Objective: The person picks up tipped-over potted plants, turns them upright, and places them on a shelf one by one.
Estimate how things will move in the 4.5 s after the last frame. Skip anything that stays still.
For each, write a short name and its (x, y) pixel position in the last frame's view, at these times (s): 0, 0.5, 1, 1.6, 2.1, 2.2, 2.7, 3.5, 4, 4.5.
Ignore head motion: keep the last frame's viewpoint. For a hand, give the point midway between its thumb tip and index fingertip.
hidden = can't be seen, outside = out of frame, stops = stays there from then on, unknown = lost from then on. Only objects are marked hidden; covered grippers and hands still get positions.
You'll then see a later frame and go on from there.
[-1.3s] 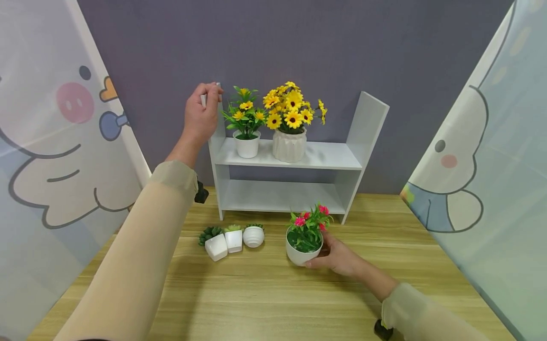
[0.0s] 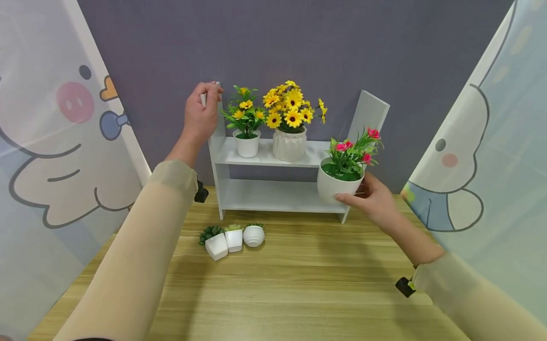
red flowers in white pot: (342, 171) (345, 150) (344, 141) (338, 136) stops
right hand: (345, 185) (348, 163) (347, 152) (341, 146) (339, 142) (339, 142) (340, 143) (350, 147) (335, 191) (306, 240)

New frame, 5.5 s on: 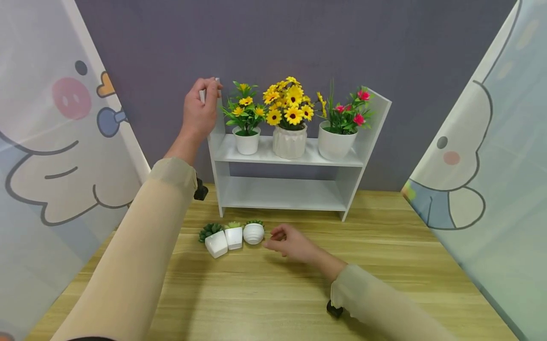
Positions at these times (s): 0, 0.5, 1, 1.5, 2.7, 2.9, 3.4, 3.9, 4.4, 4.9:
green succulent in round ribbed pot: (254, 232) (253, 231) (253, 231) (256, 234) (260, 233) (260, 234) (260, 233) (259, 233) (264, 228) (294, 206)
right hand: (265, 243) (255, 238) (253, 236) (256, 241) (261, 243) (260, 243) (260, 243) (258, 240) (263, 236) (295, 212)

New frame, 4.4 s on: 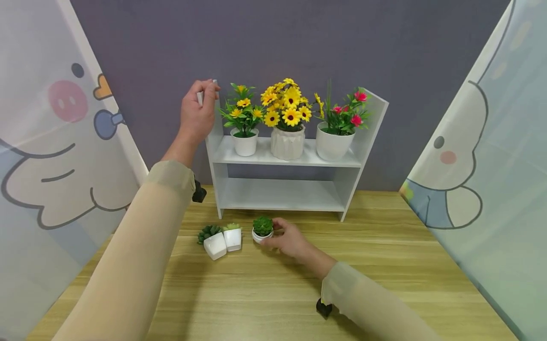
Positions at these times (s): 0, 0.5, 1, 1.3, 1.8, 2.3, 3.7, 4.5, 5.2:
green succulent in round ribbed pot: (262, 229) (292, 207) (317, 198) (323, 197) (328, 195) stops
right hand: (262, 237) (294, 213) (321, 203) (327, 202) (331, 202) (333, 201) (301, 236) (252, 245) (235, 243)

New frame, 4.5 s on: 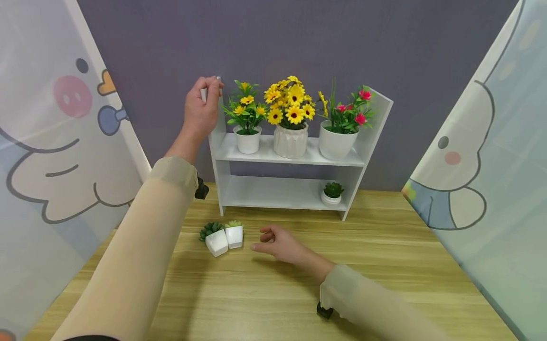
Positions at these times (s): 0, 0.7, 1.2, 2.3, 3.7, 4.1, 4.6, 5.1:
light green succulent in square pot: (234, 235) (234, 235) (238, 232) (242, 230) (244, 231) (245, 232) (245, 232) (257, 221)
right hand: (254, 243) (237, 241) (242, 237) (239, 236) (246, 240) (247, 240) (246, 240) (258, 224)

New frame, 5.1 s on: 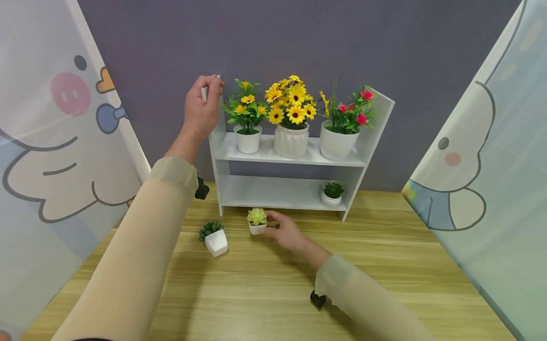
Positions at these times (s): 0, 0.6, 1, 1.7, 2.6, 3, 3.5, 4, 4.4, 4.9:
light green succulent in square pot: (257, 221) (283, 200) (286, 196) (288, 193) stops
right hand: (258, 224) (284, 202) (290, 198) (291, 195) (295, 200) (299, 213) (282, 237) (246, 246) (220, 247) (215, 247)

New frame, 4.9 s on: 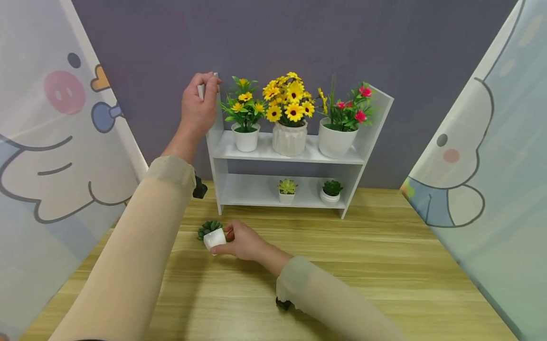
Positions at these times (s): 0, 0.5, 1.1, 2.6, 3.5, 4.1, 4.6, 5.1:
dark green succulent in angular pot: (213, 236) (214, 236) (215, 236) (232, 234) (231, 234) (238, 208) (242, 193) (245, 190)
right hand: (213, 246) (215, 245) (213, 239) (236, 246) (232, 244) (240, 211) (245, 200) (247, 195)

